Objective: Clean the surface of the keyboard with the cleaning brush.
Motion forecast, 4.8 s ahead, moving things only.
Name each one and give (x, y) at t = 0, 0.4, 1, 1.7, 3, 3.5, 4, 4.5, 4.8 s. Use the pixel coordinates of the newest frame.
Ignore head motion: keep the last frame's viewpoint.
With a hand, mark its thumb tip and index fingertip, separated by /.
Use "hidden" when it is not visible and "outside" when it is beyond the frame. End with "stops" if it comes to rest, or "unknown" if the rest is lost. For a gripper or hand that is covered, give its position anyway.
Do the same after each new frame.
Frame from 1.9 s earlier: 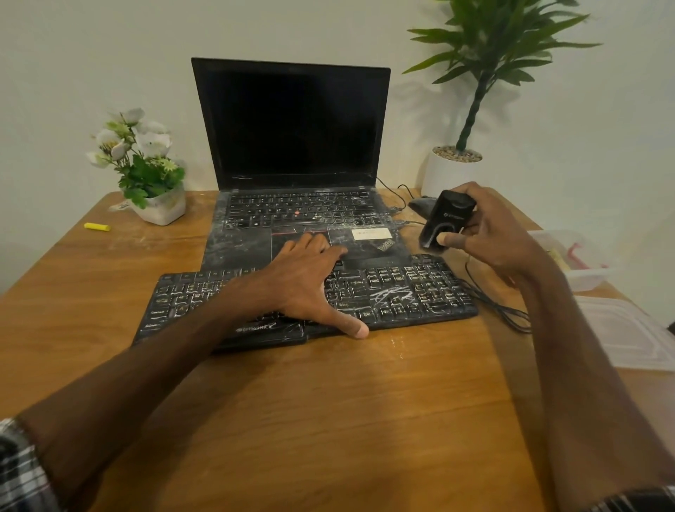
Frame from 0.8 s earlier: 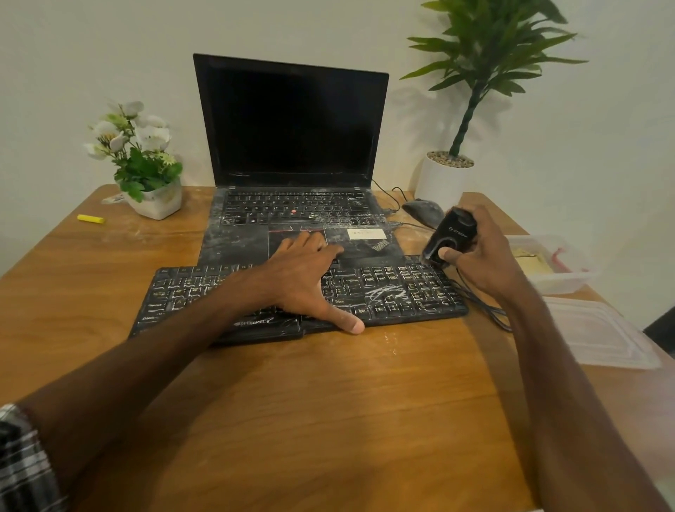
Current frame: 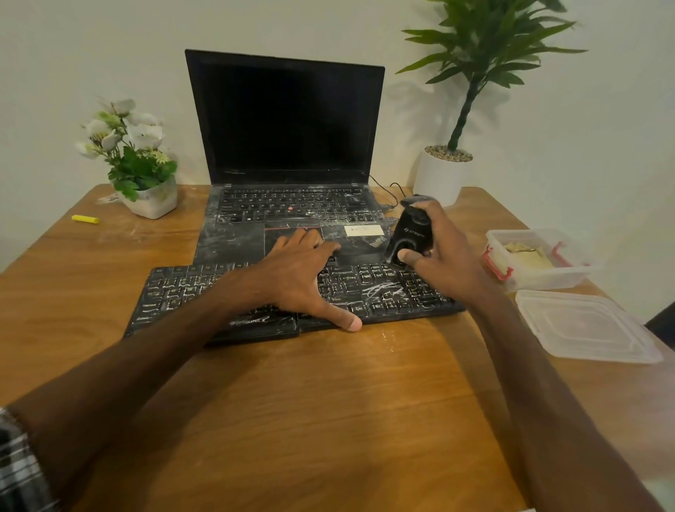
black cleaning brush: (409, 234) (403, 234) (385, 238) (377, 239) (376, 238) (377, 235) (376, 237) (331, 241) (357, 227)
left hand: (354, 326)/(341, 243) (354, 325)/(340, 244) (354, 325)/(340, 244) (355, 326)/(339, 244) (355, 323)/(339, 244) (335, 329)/(324, 242) (239, 347)/(242, 249) (234, 347)/(233, 247) (232, 346)/(231, 248)
right hand: (402, 255)/(409, 207) (394, 255)/(403, 207) (376, 256)/(386, 212) (367, 256)/(379, 211) (367, 258)/(375, 213) (368, 251)/(379, 206) (367, 253)/(376, 211) (325, 263)/(328, 217) (348, 245)/(357, 201)

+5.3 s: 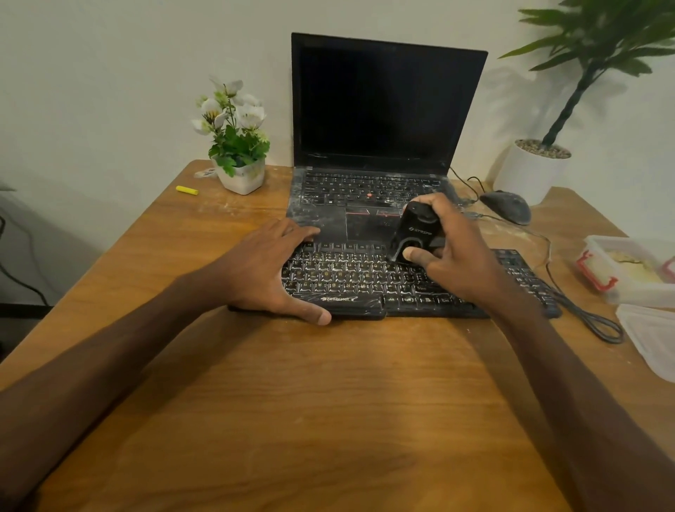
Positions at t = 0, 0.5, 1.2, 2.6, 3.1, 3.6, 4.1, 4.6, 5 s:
black cleaning brush: (413, 232) (426, 224) (392, 225) (365, 233) (383, 214) (344, 228) (357, 222) (326, 228) (350, 215)
left hand: (327, 320)/(321, 227) (326, 319)/(322, 230) (327, 318)/(322, 229) (326, 320)/(322, 229) (326, 320)/(321, 230) (330, 319)/(321, 229) (328, 320)/(320, 225) (331, 318)/(322, 234) (312, 318)/(312, 224)
right hand: (404, 253)/(408, 207) (416, 239)/(428, 192) (383, 245)/(387, 199) (358, 253)/(356, 207) (374, 231)/(385, 185) (338, 252)/(335, 204) (350, 242)/(349, 192) (320, 251)/(318, 204) (342, 233)/(350, 186)

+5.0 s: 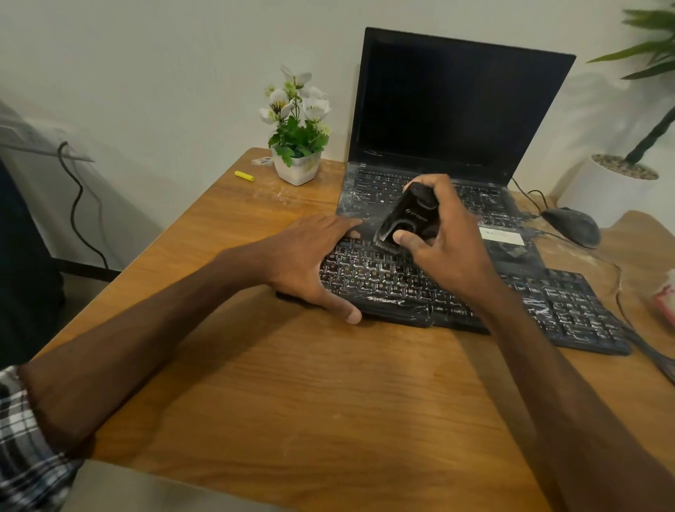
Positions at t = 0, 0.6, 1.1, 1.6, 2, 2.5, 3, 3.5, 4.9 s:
black cleaning brush: (407, 216) (385, 225) (361, 209) (360, 221) (347, 219) (359, 199) (389, 216) (335, 218) (301, 188)
left hand: (357, 316)/(364, 222) (306, 303)/(324, 229) (309, 301)/(325, 232) (309, 301)/(325, 230) (309, 301)/(324, 229) (308, 303)/(324, 230) (288, 301)/(316, 227) (293, 298)/(312, 231) (287, 291)/(297, 185)
right hand: (396, 234)/(412, 187) (374, 250)/(376, 203) (353, 227)/(360, 179) (352, 246)/(351, 199) (338, 242)/(341, 191) (348, 220)/(360, 170) (378, 233)/(387, 186) (324, 241)/(323, 194) (297, 204)/(296, 159)

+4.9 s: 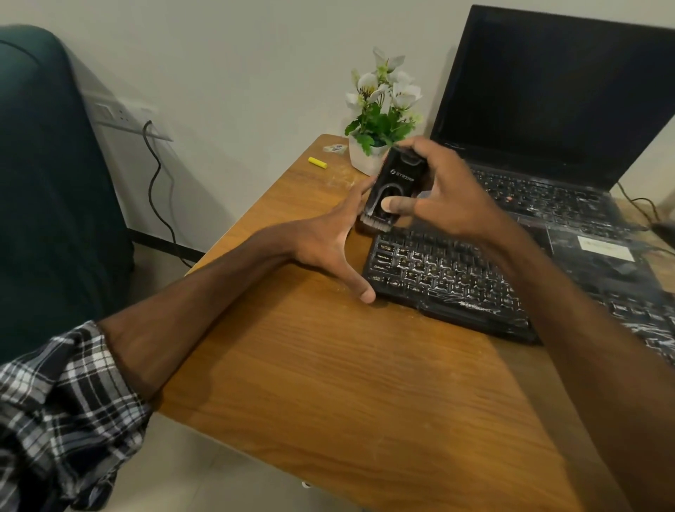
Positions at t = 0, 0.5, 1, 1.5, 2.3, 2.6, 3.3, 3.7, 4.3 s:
black cleaning brush: (392, 188) (408, 196) (440, 193) (437, 199) (464, 215) (484, 220) (561, 241) (629, 251) (584, 244)
left hand: (370, 296)/(384, 184) (374, 297)/(392, 191) (375, 298)/(394, 198) (375, 296)/(393, 199) (371, 294)/(398, 218) (373, 293)/(401, 221) (401, 311)/(420, 224) (402, 312)/(422, 225) (377, 310)/(406, 222)
right hand: (387, 206)/(391, 157) (398, 215)/(405, 164) (428, 212)/(433, 156) (428, 219)/(432, 167) (454, 234)/(463, 182) (474, 239)/(480, 188) (545, 256)/(566, 205) (609, 271)/(637, 217) (567, 258)/(601, 207)

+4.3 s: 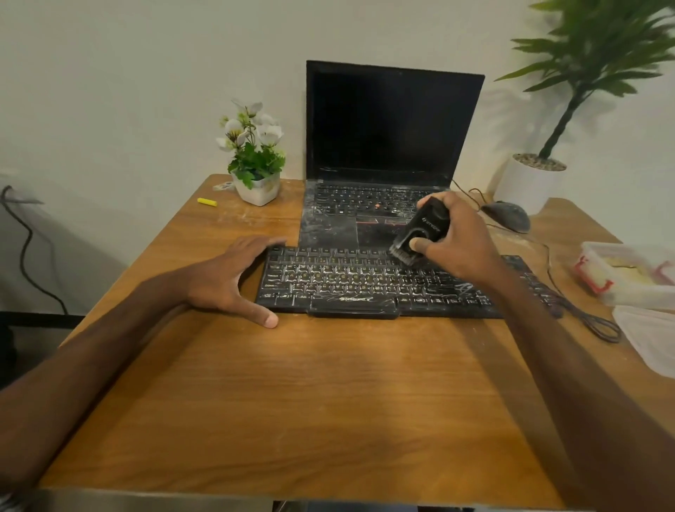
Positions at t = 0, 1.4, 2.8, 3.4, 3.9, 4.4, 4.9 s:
black cleaning brush: (420, 231) (269, 222) (320, 234) (318, 237) (334, 235) (340, 236) (348, 238)
left hand: (273, 323)/(290, 240) (267, 308)/(276, 244) (266, 310)/(283, 242) (265, 311)/(285, 242) (268, 309)/(285, 241) (327, 312)/(320, 239) (337, 315)/(332, 247)
right hand: (411, 244)/(423, 202) (272, 241)/(257, 201) (327, 251)/(306, 217) (319, 254)/(303, 215) (332, 254)/(318, 214) (337, 253)/(327, 211) (345, 256)/(333, 215)

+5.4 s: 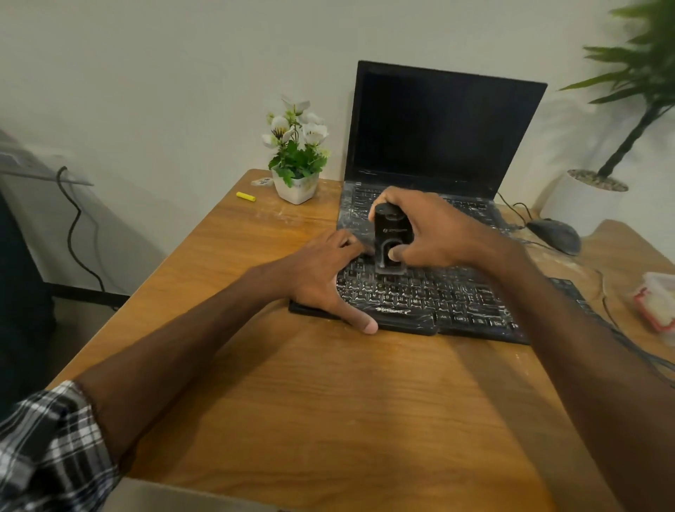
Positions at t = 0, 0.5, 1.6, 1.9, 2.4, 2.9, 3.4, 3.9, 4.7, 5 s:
black cleaning brush: (391, 239) (411, 251) (449, 257) (486, 259) (505, 254) (465, 252) (431, 252) (393, 247) (329, 236) (317, 238)
left hand: (373, 324)/(372, 253) (370, 324)/(375, 250) (371, 322)/(376, 250) (371, 324)/(377, 250) (370, 324)/(376, 250) (370, 324)/(376, 250) (370, 326)/(375, 251) (360, 323)/(371, 249) (330, 302)/(348, 239) (324, 289)/(337, 243)
right hand: (391, 256)/(375, 213) (410, 270)/(394, 227) (445, 277)/(434, 233) (485, 275)/(471, 232) (503, 275)/(494, 230) (461, 270)/(453, 228) (426, 269)/(421, 228) (389, 265)/(378, 222) (329, 255)/(320, 217) (315, 260)/(309, 218)

